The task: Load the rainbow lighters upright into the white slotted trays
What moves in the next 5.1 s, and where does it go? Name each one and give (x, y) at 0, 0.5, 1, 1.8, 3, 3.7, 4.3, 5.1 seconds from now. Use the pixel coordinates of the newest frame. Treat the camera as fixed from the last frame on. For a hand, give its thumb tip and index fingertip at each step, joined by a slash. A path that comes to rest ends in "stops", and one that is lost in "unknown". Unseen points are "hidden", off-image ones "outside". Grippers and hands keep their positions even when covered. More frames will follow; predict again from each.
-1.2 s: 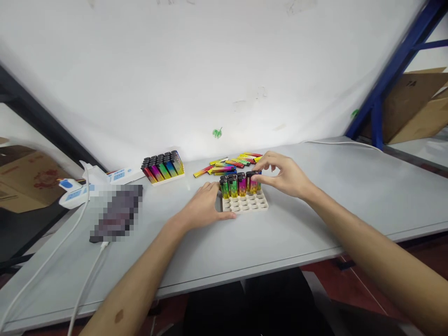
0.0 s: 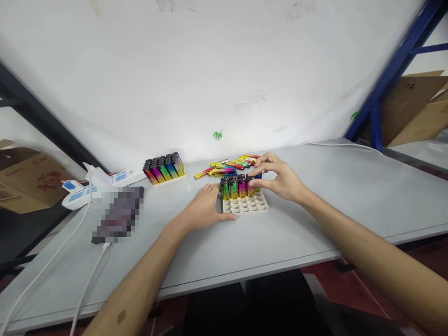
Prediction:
blue and gold lighter: (264, 163) (264, 163) (270, 168) (270, 166) (277, 163) (272, 169) (261, 183) (259, 183)
right hand: (250, 183)/(250, 177) (274, 156)/(267, 157) (275, 171)/(274, 165) (267, 156)/(262, 167) (275, 150)/(282, 168) (267, 156)/(265, 168) (259, 179)/(264, 175) (259, 178)/(260, 173)

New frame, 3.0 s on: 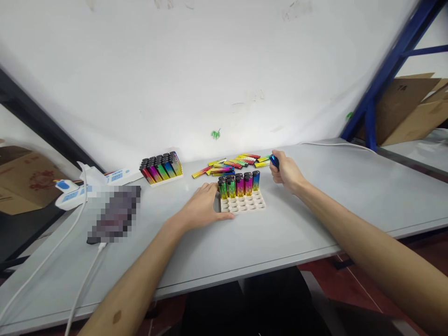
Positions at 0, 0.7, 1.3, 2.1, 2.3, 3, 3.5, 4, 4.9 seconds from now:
blue and gold lighter: (274, 162) (269, 168) (258, 182) stops
silver and gold lighter: hidden hidden hidden hidden hidden hidden (263, 164) (267, 169) (271, 160)
right hand: (272, 149)/(279, 167) (264, 155)/(263, 167) (256, 178)/(261, 174) (256, 177)/(258, 172) (256, 176)/(258, 173) (258, 170)/(260, 172) (274, 169)/(271, 161) (271, 172)/(272, 170) (265, 153)/(269, 164)

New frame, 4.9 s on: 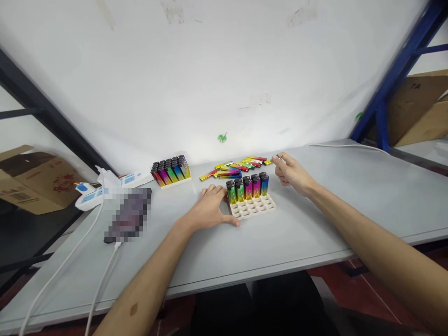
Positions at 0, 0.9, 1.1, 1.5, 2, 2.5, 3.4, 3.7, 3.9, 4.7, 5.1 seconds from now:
silver and gold lighter: (279, 162) (279, 168) (278, 168) (276, 168) (258, 176) (236, 198) (233, 194) stops
green and gold lighter: (270, 161) (270, 161) (270, 161) (270, 161) (270, 161) (270, 161) (272, 160) (273, 168) (275, 163) (284, 159) (282, 163)
left hand: (243, 223)/(227, 205) (244, 221)/(233, 198) (243, 221)/(233, 199) (243, 219)/(230, 203) (245, 217)/(228, 205) (245, 217)/(228, 205) (241, 205)/(232, 203) (241, 205)/(234, 204) (238, 203)/(234, 201) (242, 199)/(236, 196) (242, 204)/(231, 198)
right hand: (272, 156)/(276, 166) (275, 158)/(285, 174) (275, 160)/(284, 173) (274, 157)/(273, 170) (262, 169)/(266, 164) (239, 200)/(236, 193) (284, 166)/(280, 158) (282, 171)/(280, 167) (281, 167)/(280, 166) (283, 147)/(286, 166) (281, 151)/(286, 169)

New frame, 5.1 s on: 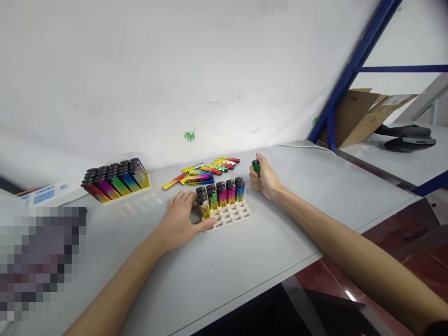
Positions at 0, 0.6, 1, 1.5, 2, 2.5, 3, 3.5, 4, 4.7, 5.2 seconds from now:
green and gold lighter: (256, 167) (251, 169) (246, 176) (213, 200) (213, 208) stops
red and gold lighter: (231, 160) (231, 160) (231, 160) (231, 160) (231, 160) (237, 162) (251, 159) (243, 169) (245, 169) (243, 163) (240, 182)
left hand: (215, 216)/(202, 209) (218, 233)/(206, 204) (220, 232)/(210, 200) (221, 213)/(212, 200) (219, 212)/(210, 186) (218, 216)/(209, 197) (218, 217)/(205, 212) (218, 217)/(210, 204) (218, 216)/(209, 204) (219, 217)/(211, 202) (220, 218)/(210, 193)
right hand: (254, 153)/(259, 172) (246, 155)/(250, 169) (245, 166)/(251, 165) (217, 205)/(221, 196) (246, 164)/(241, 162) (240, 170)/(239, 160) (252, 158)/(257, 160) (240, 157)/(245, 178) (242, 158)/(250, 176) (240, 156)/(243, 168) (241, 174)/(245, 170)

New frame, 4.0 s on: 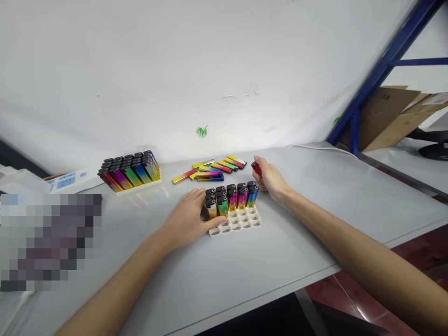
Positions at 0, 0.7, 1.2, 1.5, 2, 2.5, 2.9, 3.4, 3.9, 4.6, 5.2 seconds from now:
red and gold lighter: (257, 169) (254, 162) (251, 182) (233, 204) stops
green and gold lighter: (228, 165) (228, 165) (228, 165) (228, 165) (228, 165) (228, 165) (232, 167) (235, 169) (241, 169) (248, 165) (259, 163)
red and gold lighter: (221, 168) (221, 168) (221, 168) (221, 168) (221, 168) (221, 168) (231, 173) (233, 174) (237, 176) stops
left hand: (226, 215)/(218, 202) (227, 216)/(219, 200) (228, 217)/(219, 191) (227, 217)/(220, 188) (226, 217)/(220, 191) (226, 217)/(218, 195) stops
right hand: (255, 157)/(262, 176) (253, 155)/(255, 167) (254, 173)/(258, 170) (234, 209)/(235, 201) (242, 178)/(242, 176) (237, 179)/(234, 171) (236, 179)/(237, 173) (238, 181)/(242, 177) (249, 178)/(249, 171) (253, 161)/(252, 156) (250, 162)/(250, 165)

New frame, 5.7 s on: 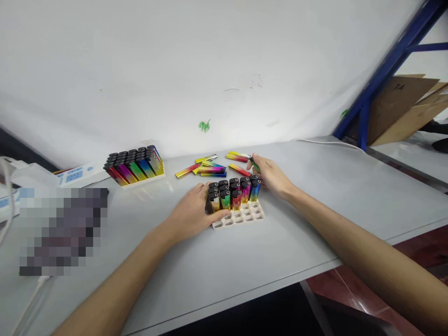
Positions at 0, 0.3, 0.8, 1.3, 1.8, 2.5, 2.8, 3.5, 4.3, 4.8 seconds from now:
green and gold lighter: (255, 165) (256, 160) (259, 167) (260, 167) (265, 156) (245, 190) (242, 195) (240, 199) stops
magenta and gold lighter: (212, 170) (212, 170) (212, 170) (212, 170) (212, 170) (212, 170) (212, 170) (212, 170) (261, 161) (256, 168)
right hand: (252, 152)/(249, 171) (248, 155)/(253, 164) (256, 156)/(264, 174) (257, 156)/(265, 173) (261, 147)/(265, 157) (238, 200)/(247, 190) (236, 206)/(241, 193) (251, 160)/(251, 167) (261, 145)/(262, 154) (245, 168)/(243, 172)

